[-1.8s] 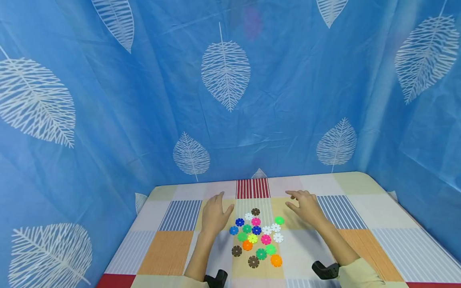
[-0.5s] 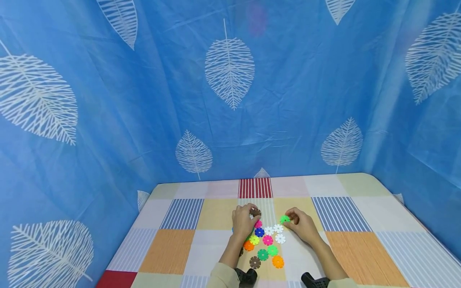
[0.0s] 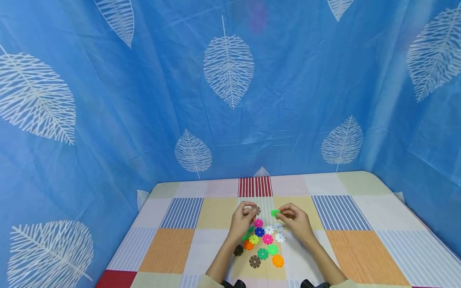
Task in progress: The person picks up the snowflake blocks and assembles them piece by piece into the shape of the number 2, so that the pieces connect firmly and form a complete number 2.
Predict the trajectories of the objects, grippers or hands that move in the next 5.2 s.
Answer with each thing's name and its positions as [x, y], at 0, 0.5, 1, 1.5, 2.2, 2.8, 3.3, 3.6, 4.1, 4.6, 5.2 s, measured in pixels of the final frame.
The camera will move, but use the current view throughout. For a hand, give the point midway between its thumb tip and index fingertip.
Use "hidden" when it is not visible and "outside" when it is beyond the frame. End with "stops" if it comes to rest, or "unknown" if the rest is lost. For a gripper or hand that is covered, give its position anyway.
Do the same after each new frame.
brown snowflake block: [256, 210] [256, 215] [256, 218] hidden hidden hidden hidden hidden [242, 226] [238, 230] [239, 230]
light green snowflake block: [275, 213] [266, 215] [261, 219] [254, 214] [251, 215] [255, 218] [254, 220] [253, 216] [246, 219] [243, 221] [239, 222]
pink snowflake block: [259, 223] [259, 223] [259, 223] [259, 223] [263, 216] [263, 216] [262, 218] [261, 214] [249, 213] [240, 213] [242, 215]
left hand: [258, 208] [259, 213] [259, 217] [251, 213] [247, 215] [252, 217] [253, 219] [251, 215] [247, 212] [244, 216] [243, 218]
right hand: [280, 213] [269, 216] [266, 222] [262, 212] [265, 216] [266, 215] [265, 218] [263, 212] [252, 209] [250, 215] [255, 219]

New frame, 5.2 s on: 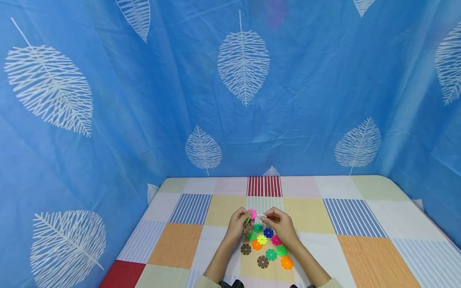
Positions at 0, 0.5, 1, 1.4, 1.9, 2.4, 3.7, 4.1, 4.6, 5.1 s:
brown snowflake block: [248, 229] [247, 231] [246, 229] [246, 230] hidden hidden hidden hidden [240, 232] [240, 240]
light green snowflake block: [249, 221] [249, 222] [248, 221] [250, 222] [246, 222] [235, 218] hidden hidden [239, 224] [239, 233]
pink snowflake block: [252, 214] [254, 217] [254, 216] [255, 218] [251, 216] [239, 211] [246, 217] [246, 216] [238, 216] [240, 224]
white snowflake block: [262, 216] [263, 215] [263, 215] [262, 216] [257, 214] [244, 208] [252, 214] [251, 212] [241, 209] [242, 218]
dark blue snowflake block: hidden hidden hidden hidden hidden [250, 219] [259, 214] [258, 212] [244, 204] [246, 212]
light blue snowflake block: hidden hidden hidden hidden hidden [246, 228] [246, 228] [246, 228] [246, 228] [257, 211]
left hand: [252, 217] [254, 218] [253, 218] [254, 219] [251, 215] [242, 209] [248, 215] [248, 213] [239, 213] [245, 212]
right hand: [264, 218] [266, 217] [266, 217] [266, 219] [258, 216] [252, 220] [261, 214] [260, 210] [247, 228] [258, 213]

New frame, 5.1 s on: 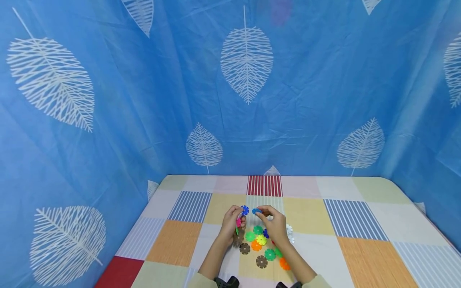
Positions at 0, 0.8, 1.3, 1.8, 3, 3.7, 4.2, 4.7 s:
brown snowflake block: [238, 238] [238, 244] [239, 236] [240, 244] [242, 248] [244, 244] [248, 250] [250, 252]
light green snowflake block: [238, 231] [238, 235] [236, 229] hidden [241, 239] [240, 238] [245, 241] [247, 243]
pink snowflake block: [239, 222] [241, 226] [239, 221] [241, 226] [244, 230] [238, 229] [242, 232] [244, 234]
dark blue snowflake block: [245, 210] [249, 215] [244, 209] [247, 215] [253, 218] [244, 216] [247, 220] [249, 222]
yellow snowflake block: [261, 239] [261, 239] [261, 239] [264, 234] [265, 220] [255, 209] [259, 212] [260, 213]
dark blue snowflake block: [266, 233] [266, 233] [266, 233] [266, 233] [266, 233] [266, 234] [270, 217] [269, 217]
left hand: [244, 211] [249, 214] [246, 207] [250, 214] [256, 217] [248, 214] [252, 216] [254, 218]
right hand: [258, 212] [257, 217] [257, 227] [265, 233] [268, 217] [268, 235] [274, 220] [274, 220]

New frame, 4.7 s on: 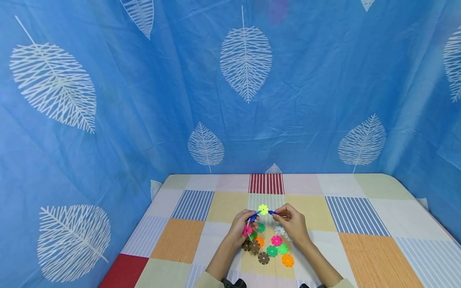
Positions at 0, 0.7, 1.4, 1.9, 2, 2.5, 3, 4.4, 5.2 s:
brown snowflake block: [254, 248] [259, 253] [259, 258] [243, 245] [236, 240] [235, 234] [258, 245] [256, 251] [259, 248]
light green snowflake block: [251, 239] [254, 246] [252, 253] [238, 240] [231, 236] [228, 231] [252, 240] stops
pink snowflake block: [248, 230] [249, 237] [246, 245] [232, 234] [225, 231] [222, 228] [245, 234] stops
white snowflake block: hidden hidden hidden [232, 226] [224, 223] [221, 221] [246, 226] stops
dark blue snowflake block: [252, 218] [254, 224] [251, 229] [236, 218] [227, 215] [222, 213] [248, 218] [250, 222] [246, 221]
light blue snowflake block: [257, 214] [257, 217] [254, 223] [238, 213] [229, 210] [224, 206] [250, 213] [253, 217] [249, 215]
yellow snowflake block: [263, 210] [263, 212] [260, 219] [243, 209] [234, 205] [229, 201] [254, 209] [259, 214] [254, 210]
dark blue snowflake block: [272, 212] [272, 213] [266, 219] [251, 208] [241, 203] [234, 198] [260, 208] [266, 214] [261, 210]
brown snowflake block: [246, 246] [246, 246] [246, 246] [246, 246] [246, 246] [249, 241] [274, 220] [273, 216] [268, 210]
orange snowflake block: [260, 242] [260, 242] [260, 242] [260, 242] [260, 242] [272, 233] [283, 224] hidden [283, 225]
green snowflake block: [261, 228] [261, 228] [261, 228] [261, 228] [261, 227] [265, 223] hidden [290, 210] [290, 210]
light green snowflake block: [282, 249] [282, 249] [282, 249] [285, 247] [285, 246] [288, 245] [310, 233] stops
pink snowflake block: [277, 241] [277, 241] [277, 241] [277, 241] [278, 240] [282, 236] [306, 223] stops
white snowflake block: [289, 225] [289, 225] [289, 225] [289, 225] [289, 225] [289, 225] [302, 214] stops
left hand: [257, 214] [262, 216] [262, 219] [244, 209] [235, 205] [229, 202] [254, 209] [259, 214] [253, 206]
right hand: [276, 215] [273, 216] [268, 222] [262, 220] [256, 229] [251, 237] [276, 221] [274, 215] [279, 212]

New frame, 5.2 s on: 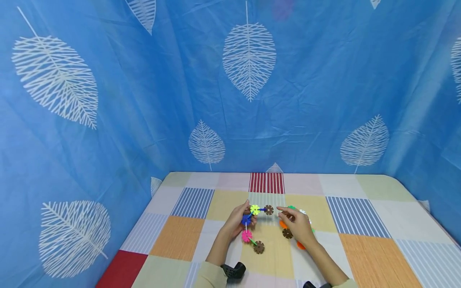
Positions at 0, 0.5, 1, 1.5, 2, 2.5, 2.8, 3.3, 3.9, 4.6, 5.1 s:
brown snowflake block: [259, 247] [259, 246] [258, 246] [259, 250] [267, 252] [276, 259] [276, 259] [271, 263] [273, 261] [274, 258] [275, 254]
light green snowflake block: [253, 242] [253, 241] [252, 242] [253, 246] [260, 248] [268, 256] [269, 258] [263, 260] [265, 259] [266, 257] [267, 254]
pink snowflake block: [247, 236] [246, 236] [245, 236] [247, 241] [252, 243] [260, 254] [261, 257] [255, 256] [257, 257] [258, 256] [259, 253]
white snowflake block: [246, 228] [246, 228] [244, 228] [245, 232] [250, 235] [255, 246] stops
dark blue snowflake block: [246, 220] [245, 219] [244, 219] [246, 223] [249, 227] [252, 238] stops
light blue snowflake block: [250, 214] [249, 216] [249, 217] [248, 218] [252, 221] [254, 230] [253, 233] [250, 233] hidden hidden hidden
yellow snowflake block: [255, 210] [253, 208] [252, 208] [253, 214] [256, 215] [256, 223] [255, 227] [254, 226] stops
dark blue snowflake block: [261, 210] [260, 208] [258, 207] [259, 212] [262, 212] [262, 217] [260, 221] [260, 221] [260, 220] [258, 219] [256, 218]
brown snowflake block: [269, 210] [266, 208] [265, 207] [264, 209] [268, 208] [267, 213] [265, 217] [265, 217] [264, 218] hidden hidden
orange snowflake block: [283, 225] [285, 222] [287, 219] [279, 211] [277, 212] [276, 215] [274, 218] [273, 219] [272, 219] [269, 216] [268, 214]
green snowflake block: [292, 210] [292, 210] [292, 210] [292, 210] [292, 210] [292, 210] [292, 210] [292, 210] [292, 210] [291, 210] [278, 216]
left hand: [253, 205] [250, 205] [252, 205] [259, 208] [263, 210] [266, 216] [266, 219] [267, 218] [267, 219] [267, 213] [265, 212]
right hand: [280, 212] [282, 224] [285, 221] [282, 212] [280, 216] [278, 218] [276, 221] [276, 222] [275, 222] [294, 210] [280, 214]

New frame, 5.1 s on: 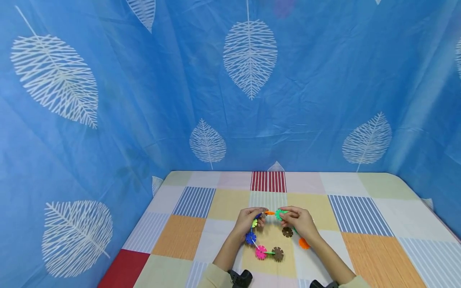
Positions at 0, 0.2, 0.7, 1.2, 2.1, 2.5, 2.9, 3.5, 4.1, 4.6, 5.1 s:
brown snowflake block: [277, 254] [278, 254] [279, 254] [281, 256] [283, 254] [279, 261] [278, 263] [279, 260] stops
light green snowflake block: [269, 254] [270, 253] [271, 254] [273, 256] [276, 257] [272, 263] [270, 264] [272, 263] stops
pink snowflake block: [261, 252] [261, 252] [263, 253] [264, 255] [267, 260] [264, 264] stops
white snowflake block: [255, 246] [256, 245] [256, 247] [258, 249] [259, 255] [256, 258] stops
dark blue snowflake block: [251, 238] [251, 238] [251, 239] [253, 241] [253, 250] [250, 252] [249, 252] [249, 253] stops
yellow snowflake block: [254, 223] [255, 224] [255, 224] [255, 226] [249, 234] [248, 236] [248, 235] [246, 236] stops
dark blue snowflake block: [258, 217] [258, 216] [258, 218] [259, 219] hidden hidden [253, 228] [251, 228] hidden hidden hidden
brown snowflake block: hidden hidden [263, 218] [261, 222] [257, 229] [257, 229] [257, 229] [256, 228] [256, 229] [256, 229] hidden
orange snowflake block: [270, 213] [270, 212] [270, 215] [269, 213] hidden hidden [264, 219] [261, 220] stops
green snowflake block: [280, 215] [280, 215] [279, 217] [277, 212] [270, 215] [271, 218] [271, 218] [268, 219] [268, 220] [267, 220] [265, 222]
light green snowflake block: [287, 214] [287, 214] [287, 214] [287, 214] [276, 213] [277, 216] [277, 214] [275, 215] [275, 217] [274, 218] [272, 222]
white snowflake block: hidden hidden hidden hidden hidden hidden hidden [301, 213] [283, 214] [281, 216] [278, 220]
left hand: [267, 211] [268, 211] [269, 212] [268, 213] [270, 217] [271, 221] [269, 218] [268, 219] stops
right hand: [282, 213] [282, 213] [279, 215] [287, 207] [281, 213] [279, 216] [283, 212] [301, 212] [284, 213] [282, 215] [280, 218]

